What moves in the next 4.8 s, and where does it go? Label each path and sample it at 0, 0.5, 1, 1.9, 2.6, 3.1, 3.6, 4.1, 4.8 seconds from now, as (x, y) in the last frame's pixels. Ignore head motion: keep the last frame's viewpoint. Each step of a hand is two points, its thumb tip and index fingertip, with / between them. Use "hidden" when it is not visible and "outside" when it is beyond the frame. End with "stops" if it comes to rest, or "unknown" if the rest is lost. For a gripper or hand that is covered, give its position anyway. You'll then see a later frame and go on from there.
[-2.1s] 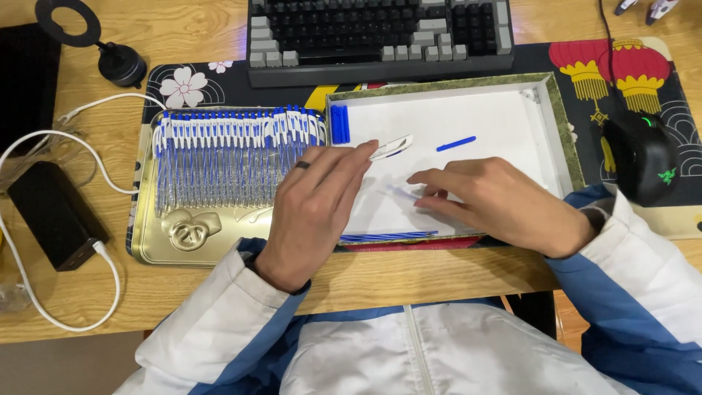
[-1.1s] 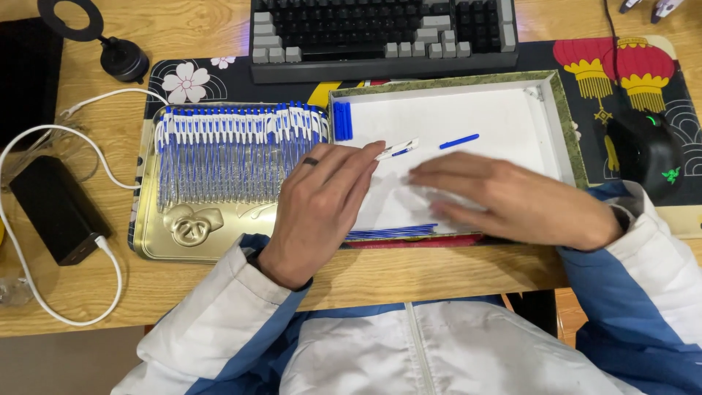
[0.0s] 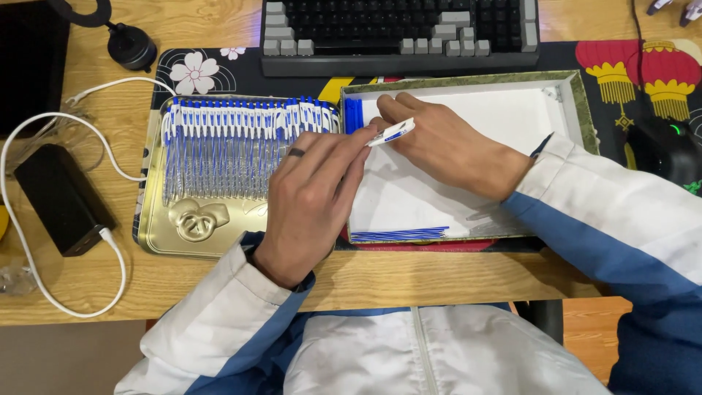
blue pen plunger: hidden (366, 114) (378, 156) (366, 117) (360, 115) (360, 115) (362, 115) stops
left hand: (365, 149)/(373, 125) (367, 150)/(379, 129) (369, 153)/(383, 131) (370, 156)/(378, 132) (369, 153)/(376, 133) (369, 153)/(377, 129) (368, 156)/(376, 131) (367, 154)/(375, 134) (358, 166)/(377, 143)
right hand: (389, 142)/(384, 135) (386, 139)/(394, 140) (383, 154)/(371, 132) (374, 155)/(396, 140) (369, 147)/(387, 137) (371, 146)/(386, 136) (372, 135)/(395, 136) (401, 146)/(400, 132) (427, 173)/(424, 165)

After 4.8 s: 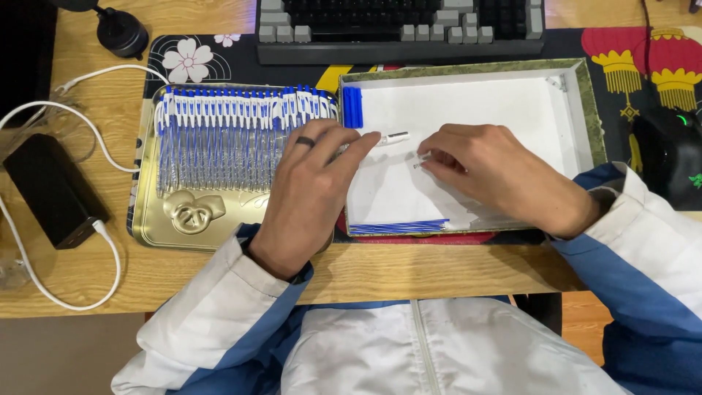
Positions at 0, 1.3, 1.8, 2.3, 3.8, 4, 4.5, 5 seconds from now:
clear pen barrel with white clip: (362, 144) (382, 159) (418, 185) (550, 134) (532, 189) (533, 187) (542, 183) (542, 182)
small gray pen cam: (420, 160) (550, 73) hidden hidden hidden hidden hidden hidden
left hand: (355, 157)/(374, 133) (373, 164)/(389, 143) (407, 196)/(415, 175) (393, 178)/(400, 161) (393, 185)/(396, 183) (388, 185)/(393, 183) stops
right hand: (426, 164)/(423, 156) (563, 68)/(565, 64) (439, 207)/(424, 176) (535, 152)/(530, 122) (523, 199)/(527, 191) (525, 195)/(528, 189) (537, 204)/(550, 176) (550, 196)/(563, 164)

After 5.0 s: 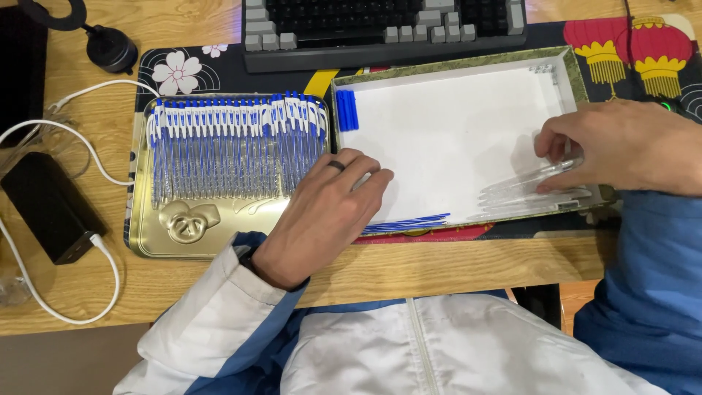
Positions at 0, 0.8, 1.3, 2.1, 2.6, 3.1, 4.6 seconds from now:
left hand: (375, 182)/(382, 185) (373, 185)/(380, 177) (305, 140)/(293, 117) (282, 140)/(272, 137) (284, 137)/(280, 126) (281, 132)/(279, 135) (293, 137)/(277, 147)
right hand: (540, 191)/(552, 159) (527, 175)/(551, 162) (522, 158)/(535, 139) (522, 155)/(532, 139) (520, 153)/(528, 139) (519, 155)/(528, 140) (510, 162)/(514, 139)

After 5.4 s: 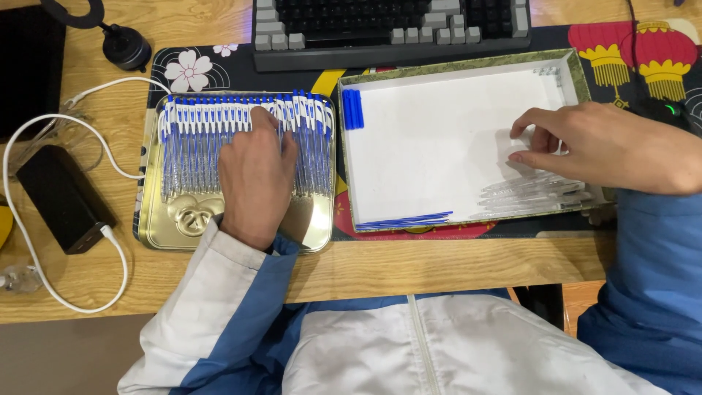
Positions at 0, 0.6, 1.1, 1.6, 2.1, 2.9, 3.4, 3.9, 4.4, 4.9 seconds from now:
clear pen barrel with white clip: hidden hidden hidden hidden (336, 147) (396, 159) (394, 160) (413, 189) (362, 160) (371, 161)
blue pen plunger: hidden hidden hidden hidden hidden (431, 125) (428, 123) (447, 165) (439, 89) (363, 102)
left hand: (286, 135)/(274, 131) (283, 138)/(269, 144) (277, 136)/(259, 125) (278, 136)/(258, 140) (346, 147)/(335, 147) (397, 170)/(400, 146) (395, 170)/(396, 148) (415, 195)/(416, 176) (368, 163)/(372, 148) (372, 166)/(373, 148)
right hand: (514, 160)/(516, 139) (515, 160)/(517, 139) (513, 159)/(517, 140) (512, 161)/(516, 141) (478, 173)/(476, 161) (406, 218)/(419, 223) (410, 215)/(421, 223) (467, 172)/(451, 163) (447, 110)/(446, 99) (372, 126)/(389, 133)

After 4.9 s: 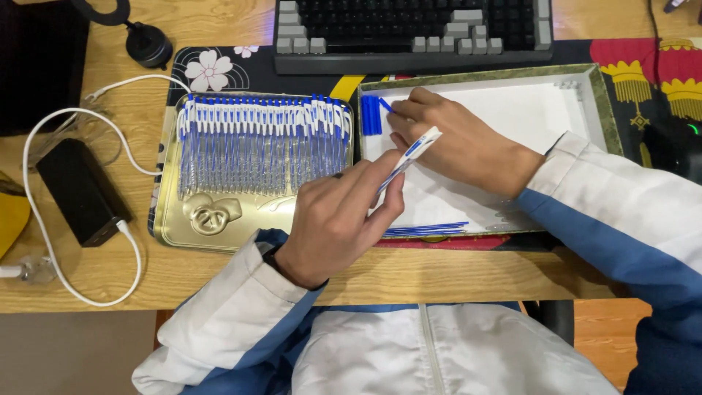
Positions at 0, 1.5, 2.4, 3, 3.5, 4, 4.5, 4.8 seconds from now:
clear pen barrel with white clip: (397, 168) (377, 150) (370, 131) (379, 138) (390, 141) (396, 173) (400, 167) (403, 172)
thin blue ink refill: (388, 179) hidden (450, 129) (420, 227) stops
small gray pen cam: hidden hidden hidden hidden hidden (437, 182) (522, 101) (578, 83)
left hand: (398, 173)/(401, 156) (366, 160)/(392, 139) (357, 138)/(369, 117) (369, 145)/(380, 124) (375, 153)/(389, 133) (393, 172)/(417, 168) (384, 168)/(415, 157) (367, 178)/(417, 163)
right hand: (392, 132)/(408, 139) (436, 141)/(430, 135) (492, 142)/(485, 136) (444, 242)/(409, 213) (443, 224)/(409, 203) (440, 194)/(429, 177) (530, 107)/(532, 98) (594, 80)/(591, 77)

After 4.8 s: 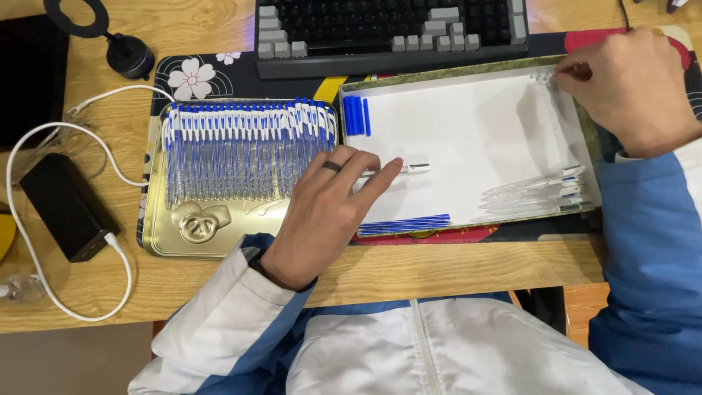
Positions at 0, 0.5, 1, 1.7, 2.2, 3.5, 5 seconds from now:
clear pen barrel with white clip: (382, 171) (384, 175) (384, 175) (404, 188) (413, 185) (520, 179) (523, 179)
small gray pen cam: (552, 76) (532, 99) (527, 86) (520, 78) stops
left hand: (348, 179)/(394, 161) (349, 184)/(395, 162) (351, 187)/(394, 164) (361, 194)/(409, 171) (402, 206)/(411, 176) (377, 173)/(380, 160) (291, 149)/(286, 145)
right hand: (566, 72)/(563, 69) (540, 71)/(548, 67) (537, 92)/(538, 92) (471, 181)/(454, 150) (435, 211)/(419, 177) (523, 167)/(534, 163) (517, 148)/(515, 134)

